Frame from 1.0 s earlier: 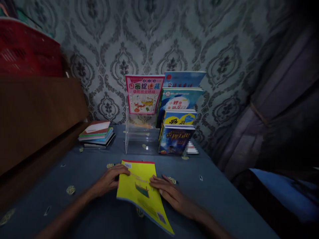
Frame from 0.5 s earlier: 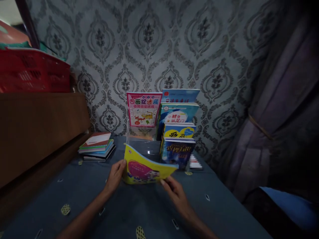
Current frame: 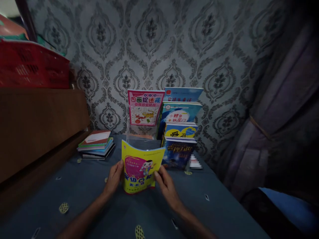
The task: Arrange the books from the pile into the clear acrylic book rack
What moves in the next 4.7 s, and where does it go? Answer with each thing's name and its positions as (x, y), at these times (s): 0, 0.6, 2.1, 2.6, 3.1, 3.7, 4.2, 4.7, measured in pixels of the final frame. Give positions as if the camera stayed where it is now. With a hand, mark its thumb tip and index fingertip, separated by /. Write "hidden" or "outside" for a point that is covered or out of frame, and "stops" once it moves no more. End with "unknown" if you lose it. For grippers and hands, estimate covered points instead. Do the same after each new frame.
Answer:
yellow workbook with cartoon cover: (141, 169) (141, 166) (144, 94) (146, 92) (145, 101) (145, 105) stops
left hand: (124, 161)/(124, 173) (129, 168)/(126, 163) (130, 101)/(130, 100) (132, 100)/(133, 98) unknown
right hand: (154, 172)/(151, 167) (153, 173)/(153, 167) (157, 101)/(155, 93) unknown

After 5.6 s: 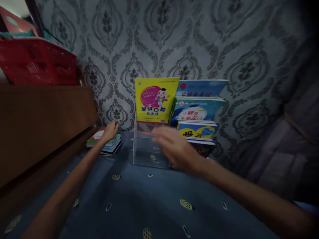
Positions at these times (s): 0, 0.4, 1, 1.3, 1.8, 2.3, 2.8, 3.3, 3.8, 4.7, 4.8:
brown and white picture puzzle book: (99, 135) (103, 136) (102, 143) (102, 158) (114, 201) (149, 201) (147, 199) (152, 199) (154, 200) (149, 198) (149, 199)
left hand: (118, 124)/(118, 123) (114, 144)/(110, 140) (104, 154)/(108, 152) (104, 173)/(107, 172) (115, 238)/(123, 228) (127, 221)/(136, 214) (123, 215)/(135, 212) (125, 199)/(138, 195) (143, 188)/(153, 182) (127, 182)/(135, 176) (127, 182)/(135, 176)
right hand: (161, 142)/(150, 142) (151, 197)/(144, 195) (152, 200)/(145, 196) (151, 199)/(145, 197) (150, 200)/(143, 197) (148, 210)/(141, 201) (147, 194)/(145, 178) (161, 197)/(161, 181) (163, 197)/(161, 183) (125, 220)/(120, 206) (130, 226)/(123, 211)

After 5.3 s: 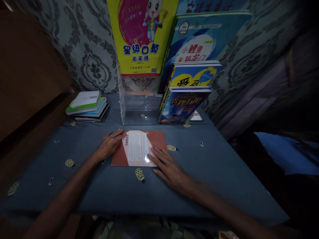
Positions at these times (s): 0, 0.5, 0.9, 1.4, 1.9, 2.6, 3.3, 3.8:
brown and white picture puzzle book: (140, 149) (139, 157) (133, 192) (131, 194) (147, 146) (140, 158) stops
left hand: (120, 140)/(126, 134) (120, 146)/(125, 140) (113, 170)/(118, 163) (100, 174)/(104, 172) unknown
right hand: (153, 169)/(146, 155) (156, 184)/(152, 161) (155, 232)/(149, 201) (166, 214)/(154, 203) (182, 172)/(164, 170) (163, 164)/(155, 157) (158, 149)/(152, 142) (130, 143)/(126, 135)

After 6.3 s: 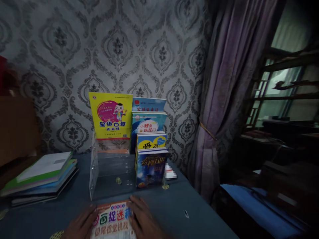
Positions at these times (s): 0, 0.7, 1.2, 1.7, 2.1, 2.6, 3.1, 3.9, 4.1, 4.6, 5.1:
brown and white picture puzzle book: (113, 224) outside outside outside outside outside outside outside outside outside outside
left hand: (88, 225)/(99, 211) (116, 224)/(125, 213) (129, 235)/(128, 225) (125, 233)/(123, 235) outside outside outside outside outside outside/(103, 223) outside
right hand: (130, 220)/(125, 203) (134, 208)/(126, 199) (134, 204)/(128, 198) (135, 202)/(129, 199) (131, 215)/(123, 212) (122, 228)/(116, 223) (120, 224)/(114, 215) outside/(112, 224) outside/(110, 232) outside (99, 227)/(95, 213)

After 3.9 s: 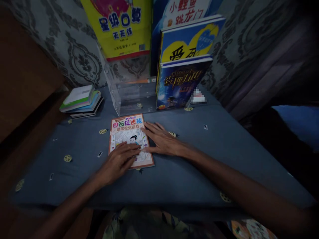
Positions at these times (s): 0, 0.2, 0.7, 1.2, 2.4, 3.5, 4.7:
brown and white picture puzzle book: (130, 141) (131, 142) (128, 144) (131, 144) (128, 151) (122, 133) outside
left hand: (134, 157)/(142, 151) (130, 147)/(135, 136) (131, 142)/(132, 128) (133, 150)/(135, 136) (113, 137)/(112, 136) (97, 135)/(101, 123) unknown
right hand: (142, 151)/(138, 129) (141, 156)/(137, 132) (139, 160)/(136, 139) (129, 129)/(125, 124) (138, 149)/(138, 134) (142, 136)/(139, 127) unknown

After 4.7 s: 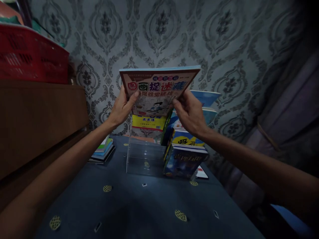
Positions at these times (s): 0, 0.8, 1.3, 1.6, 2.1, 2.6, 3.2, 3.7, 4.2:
brown and white picture puzzle book: (157, 92) (150, 111) (151, 112) (149, 124) (148, 123) (148, 123) (148, 124) (150, 124) (150, 126)
left hand: (138, 93)/(136, 81) (137, 108)/(137, 103) (140, 108)/(139, 106) (137, 113)/(136, 114) (134, 115)/(134, 117) (135, 115)/(134, 118) (133, 117)/(133, 121) (134, 117)/(132, 125) (113, 131)/(111, 133)

